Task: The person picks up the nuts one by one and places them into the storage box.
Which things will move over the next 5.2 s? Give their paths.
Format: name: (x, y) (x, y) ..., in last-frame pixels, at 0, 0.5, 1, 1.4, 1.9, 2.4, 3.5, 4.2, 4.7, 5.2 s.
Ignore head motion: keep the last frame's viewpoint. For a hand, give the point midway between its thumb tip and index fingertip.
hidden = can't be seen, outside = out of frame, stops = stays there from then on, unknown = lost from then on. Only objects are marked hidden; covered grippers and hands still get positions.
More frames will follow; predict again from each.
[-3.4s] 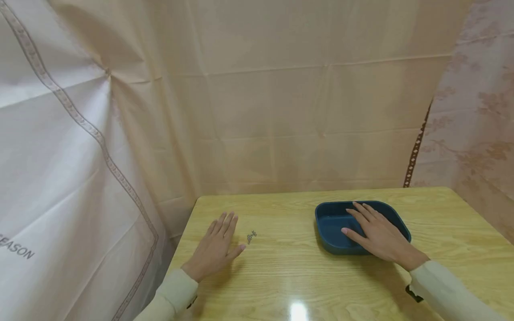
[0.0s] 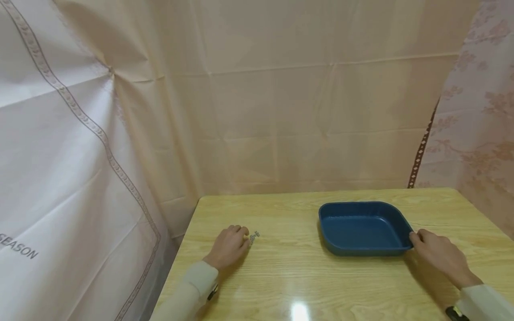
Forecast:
left hand: (250, 238) (250, 238) (252, 243) (253, 243) (254, 244) (251, 247) (253, 241) (256, 239) (265, 235) (279, 232)

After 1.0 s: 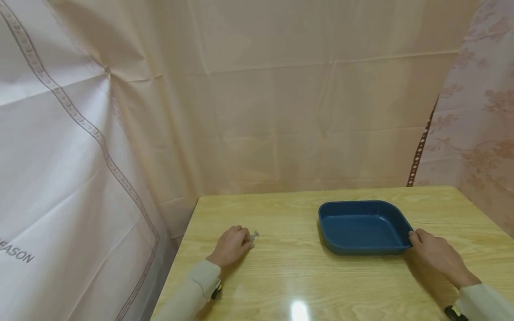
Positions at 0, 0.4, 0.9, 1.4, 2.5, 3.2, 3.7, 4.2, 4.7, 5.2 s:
left hand: (252, 243) (253, 244) (254, 244) (251, 248) (253, 242) (256, 240) (265, 235) (279, 232) (291, 231) (299, 228)

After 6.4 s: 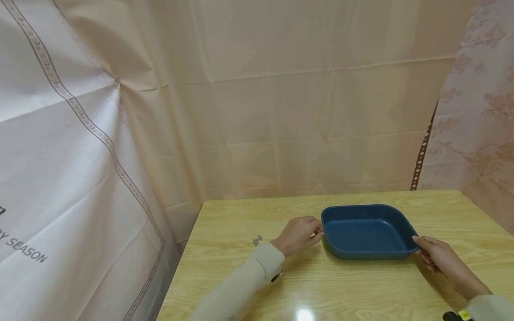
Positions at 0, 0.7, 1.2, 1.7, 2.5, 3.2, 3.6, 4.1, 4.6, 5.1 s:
left hand: (323, 234) (335, 234) (345, 234) (355, 237) (361, 243) (361, 244) (351, 237) (329, 234) (305, 234) (282, 233)

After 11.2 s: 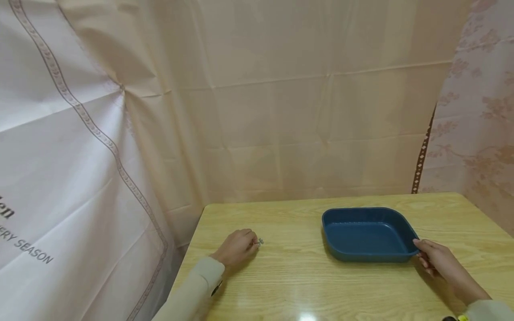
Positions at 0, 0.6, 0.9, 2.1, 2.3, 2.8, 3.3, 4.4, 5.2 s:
small silver nut: (258, 244) hidden hidden (281, 239) (283, 238) (288, 237) (298, 235) (315, 232) (330, 233)
left hand: (259, 244) (262, 242) (266, 242) (280, 238) (282, 237) (287, 237) (298, 234) (315, 231) (330, 233)

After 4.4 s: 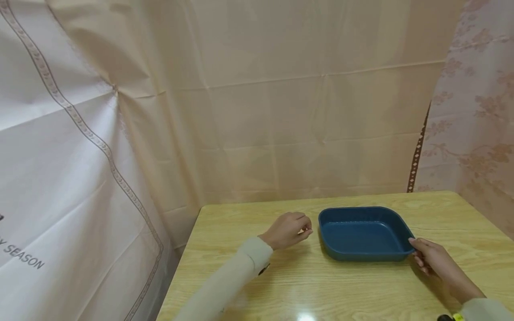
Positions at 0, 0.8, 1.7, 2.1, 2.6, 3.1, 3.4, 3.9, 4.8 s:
small silver nut: (312, 232) (326, 233) hidden hidden hidden hidden hidden (345, 250) (345, 250)
left hand: (312, 231) (326, 233) (342, 241) (345, 245) (349, 246) (352, 248) (351, 246) (339, 239) (303, 239)

